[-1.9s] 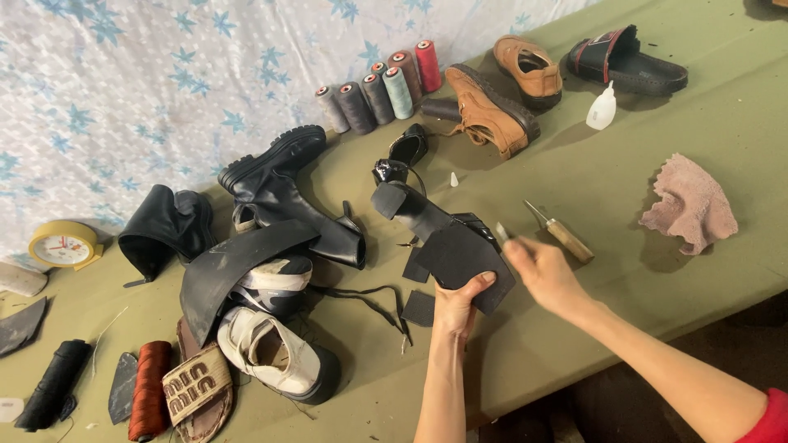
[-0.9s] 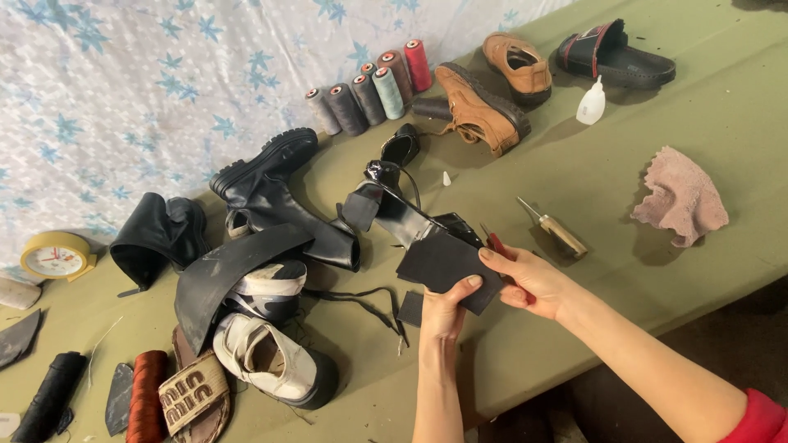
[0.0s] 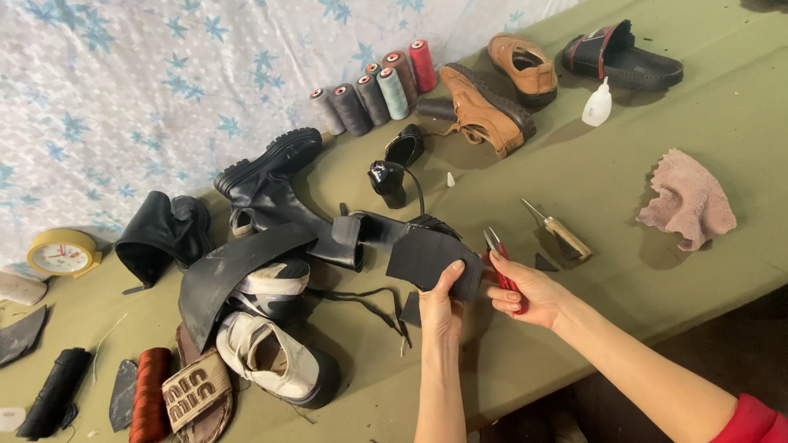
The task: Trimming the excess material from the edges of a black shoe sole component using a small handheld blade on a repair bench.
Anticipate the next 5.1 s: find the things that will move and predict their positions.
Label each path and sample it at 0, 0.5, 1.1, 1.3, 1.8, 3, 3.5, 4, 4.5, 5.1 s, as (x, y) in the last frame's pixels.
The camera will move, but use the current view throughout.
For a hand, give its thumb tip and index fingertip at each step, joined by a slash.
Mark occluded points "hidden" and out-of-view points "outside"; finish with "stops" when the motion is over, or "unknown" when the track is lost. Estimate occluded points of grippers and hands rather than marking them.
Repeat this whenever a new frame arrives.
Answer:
black block-heel sandal: (392, 234) (374, 244) (376, 244) (377, 244) (381, 242) (385, 242) (381, 243) (389, 243) (399, 235) (403, 231)
black rubber sole piece: (432, 261) (425, 261) (423, 259) (424, 260) (427, 261) (430, 261) (428, 260) (438, 260) (448, 255) (451, 255)
red-handled thread snips: (502, 263) (499, 277) (478, 265) (480, 265) (481, 266) (482, 264) (509, 257) (496, 259) (505, 255) (509, 255)
left hand: (463, 259)/(437, 254) (452, 257)/(428, 251) (449, 256)/(436, 254) (452, 256)/(436, 251) (456, 256)/(440, 251) (458, 256)/(445, 255) (453, 255)/(436, 254) (466, 258)/(446, 253) (435, 257)/(451, 250) (433, 259)/(451, 247)
right hand: (484, 247)/(497, 264) (494, 252)/(477, 273) (475, 265)/(481, 290) (474, 264)/(483, 291) (476, 266)/(489, 291) (482, 262)/(494, 293) (490, 249)/(496, 271) (470, 269)/(489, 279) (478, 263)/(493, 268) (482, 267)/(498, 272)

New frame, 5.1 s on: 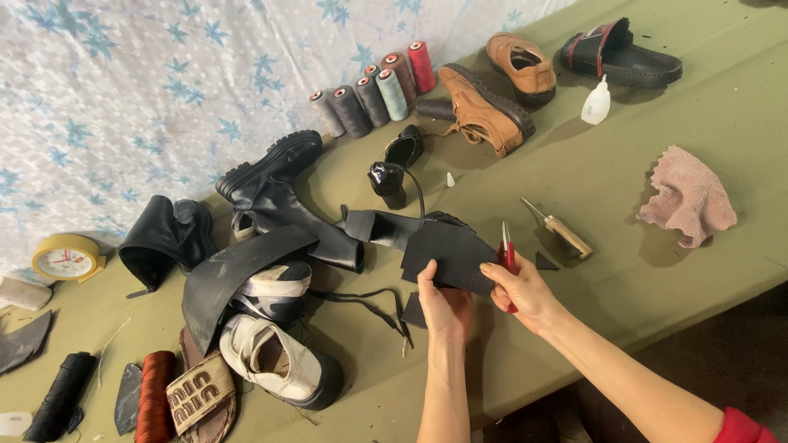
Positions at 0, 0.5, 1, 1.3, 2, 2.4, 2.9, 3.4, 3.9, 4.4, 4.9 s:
black block-heel sandal: (401, 233) (389, 244) (388, 243) (390, 243) (405, 247) (405, 250) (414, 242) (430, 269) (457, 323) stops
red-handled thread snips: (507, 255) (494, 265) (495, 271) (497, 270) (498, 266) (500, 265) (515, 262) (503, 238) (483, 197) (482, 207) (512, 218)
left hand: (432, 259)/(450, 247) (436, 257)/(443, 254) (439, 255)/(441, 255) (443, 255)/(437, 257) (443, 252)/(457, 254) (435, 255)/(457, 254) (464, 270)/(469, 278) (442, 302)/(401, 234) (479, 264)/(460, 266) (475, 248)/(463, 259) (457, 256)/(444, 271)
right hand: (481, 267)/(496, 271) (471, 279)/(473, 275) (471, 278)/(480, 286) (471, 275)/(484, 287) (471, 275)/(487, 281) (472, 276)/(488, 282) (487, 273)/(506, 280) (482, 261)/(489, 258) (461, 225)/(462, 212) (460, 222)/(461, 213) (497, 232)/(474, 213)

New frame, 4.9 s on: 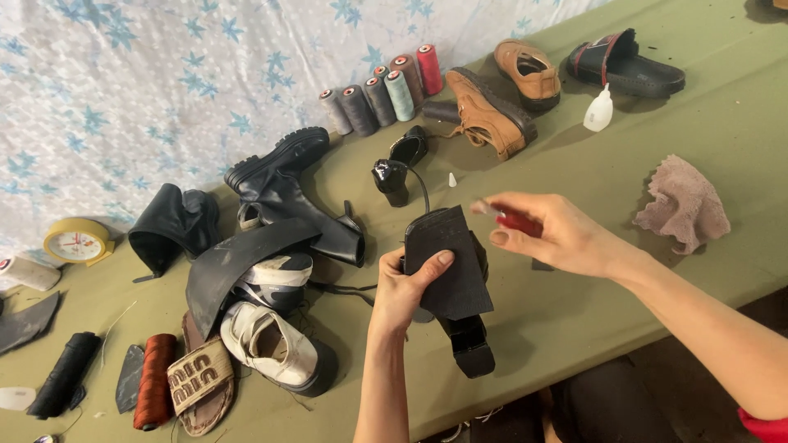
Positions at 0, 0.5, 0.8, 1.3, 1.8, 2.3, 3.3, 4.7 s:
black block-heel sandal: (458, 317) (443, 258) (443, 257) (469, 308) (481, 312) stops
red-handled thread snips: (511, 219) (500, 206) (496, 208) (479, 217) (490, 222) (490, 230) (489, 230) (483, 227)
left hand: (456, 254)/(443, 268) (461, 252)/(455, 247) (455, 254)/(451, 244) (447, 241)/(442, 256) (454, 242)/(447, 251) (459, 249)/(450, 255) (461, 252)/(452, 256) (467, 245)/(457, 253)
right hand: (495, 232)/(475, 214) (467, 234)/(456, 213) (467, 233)/(456, 217) (492, 213)/(470, 216) (487, 231)/(490, 242) (477, 241)/(501, 250) (483, 236)/(498, 251) (476, 231)/(507, 248)

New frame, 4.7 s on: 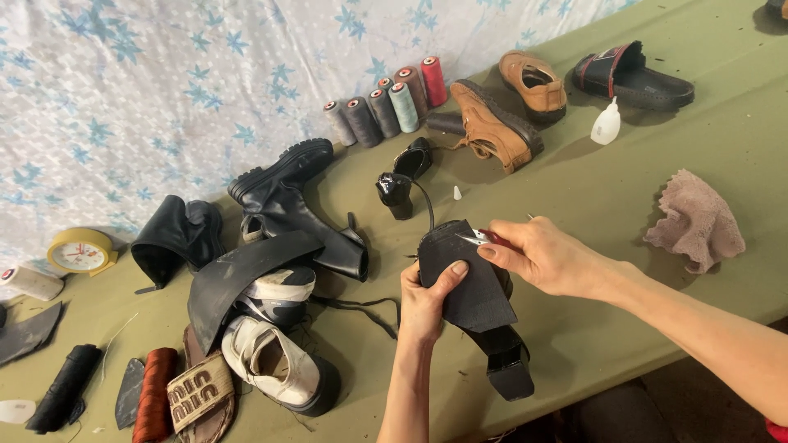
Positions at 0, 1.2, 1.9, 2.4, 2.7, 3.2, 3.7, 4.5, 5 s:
black block-heel sandal: (492, 330) (495, 332) (496, 334) (496, 334) (497, 334) (498, 336) (499, 339) (452, 283) (461, 316)
black rubber sole piece: (468, 277) (473, 277) (474, 279) (475, 279) (476, 279) (477, 279) (487, 284) (472, 296) (445, 285)
red-handled thread snips: (490, 241) (513, 245) (506, 247) (497, 238) (497, 238) (523, 229) (515, 211) (486, 247) (479, 228)
left hand: (473, 260)/(463, 267) (478, 261)/(467, 269) (480, 262)/(466, 271) (482, 262)/(469, 271) (480, 264)/(467, 271) (479, 266)/(468, 276) (503, 271)/(487, 281) (471, 271)/(462, 277) (444, 251)/(433, 265)
right hand: (483, 246)/(514, 263) (508, 258)/(532, 264) (498, 256)/(525, 260) (504, 238)/(513, 268) (503, 240)/(511, 267) (500, 241)/(508, 243) (493, 242)/(489, 227) (464, 262)/(467, 258) (494, 237)/(480, 250)

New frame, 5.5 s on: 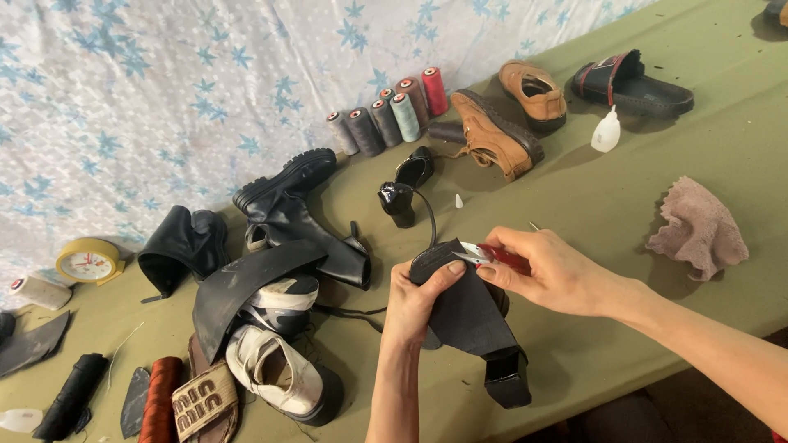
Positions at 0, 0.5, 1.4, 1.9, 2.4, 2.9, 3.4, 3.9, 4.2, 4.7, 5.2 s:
right hand: (483, 267)/(487, 273) (474, 269)/(490, 267) (474, 264)/(496, 261) (479, 254)/(505, 257) (489, 269)/(510, 269) (479, 270)/(500, 266) (499, 277)/(527, 268) (485, 265)/(504, 262) (483, 271)/(508, 263) (488, 247)/(495, 257) (490, 265)/(486, 254)

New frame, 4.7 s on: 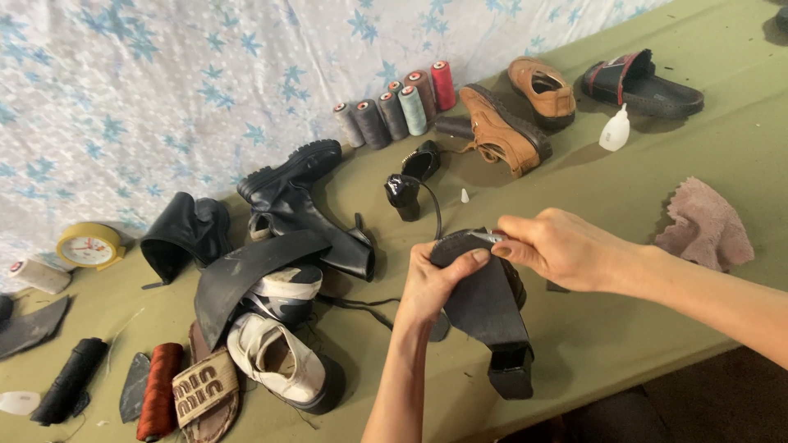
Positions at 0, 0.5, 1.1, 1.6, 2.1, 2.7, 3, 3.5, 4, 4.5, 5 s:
black block-heel sandal: (497, 332) (499, 332) (498, 332) (497, 329) (499, 332) (499, 332) (498, 333) (489, 324) (478, 319) (483, 316) (490, 313)
right hand: (498, 239)/(504, 250) (500, 256)/(495, 246) (497, 259)/(492, 254) (515, 237)/(516, 261) (500, 251)/(501, 259) (498, 256)/(522, 255) (498, 260)/(522, 254) (499, 262)/(532, 256) (481, 254)/(492, 245) (493, 237)/(481, 234) (506, 254)/(504, 241)

